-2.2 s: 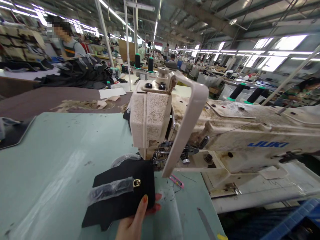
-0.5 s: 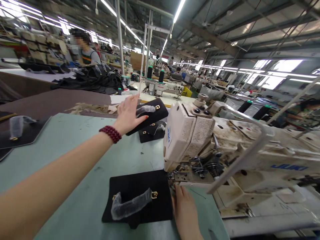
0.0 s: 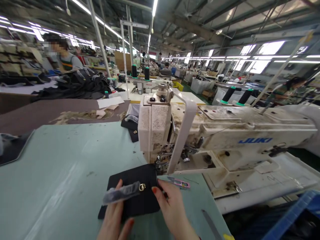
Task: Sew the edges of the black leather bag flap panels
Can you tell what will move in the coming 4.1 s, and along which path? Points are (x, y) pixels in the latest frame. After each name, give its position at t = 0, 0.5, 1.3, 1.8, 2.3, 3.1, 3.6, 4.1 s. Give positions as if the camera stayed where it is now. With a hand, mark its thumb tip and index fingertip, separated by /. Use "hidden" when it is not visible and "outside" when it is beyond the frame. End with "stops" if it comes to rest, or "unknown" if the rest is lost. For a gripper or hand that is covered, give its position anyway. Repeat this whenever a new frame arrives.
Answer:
black leather flap panel with wrapped handle: (130, 192) (115, 198) (116, 189) (115, 184) (115, 184) (112, 185) (114, 182) (126, 177)
right hand: (155, 186)/(150, 185) (155, 186)/(149, 195) (155, 182)/(147, 193) (154, 184)/(148, 203) (153, 185)/(149, 203) (153, 186)/(151, 204) (154, 179)/(153, 196) (153, 171)/(154, 189)

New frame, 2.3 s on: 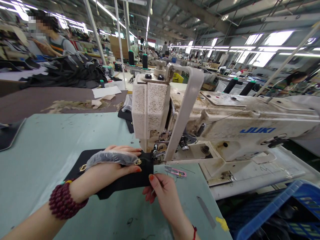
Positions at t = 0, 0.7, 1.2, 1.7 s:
black leather flap panel with wrapped handle: (113, 172) (109, 173) (111, 171) (124, 166)
right hand: (151, 174)/(146, 190) (151, 174)/(149, 191) (151, 168)/(151, 184) (151, 160)/(151, 178)

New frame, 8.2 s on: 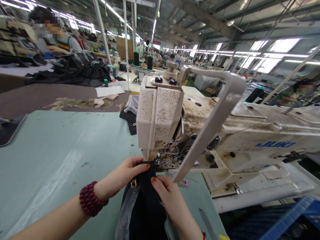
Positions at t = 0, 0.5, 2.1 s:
black leather flap panel with wrapped handle: (145, 210) (144, 211) (141, 203)
left hand: (152, 165)/(156, 166) (127, 197)/(127, 175) (148, 173)/(151, 181)
right hand: (152, 178)/(154, 191) (157, 199)/(158, 214) (154, 192)/(161, 214)

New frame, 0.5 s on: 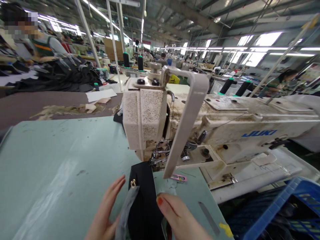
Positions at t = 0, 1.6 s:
black leather flap panel with wrapped handle: (144, 210) (141, 202)
left hand: (127, 199)/(126, 177) (145, 172)/(149, 180)
right hand: (156, 196)/(159, 211) (153, 190)/(162, 210)

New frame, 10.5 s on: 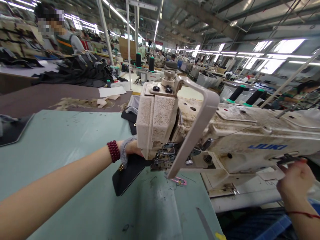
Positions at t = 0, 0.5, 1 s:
right hand: (315, 154)/(286, 156) (164, 182)/(156, 189) (148, 178)/(153, 194)

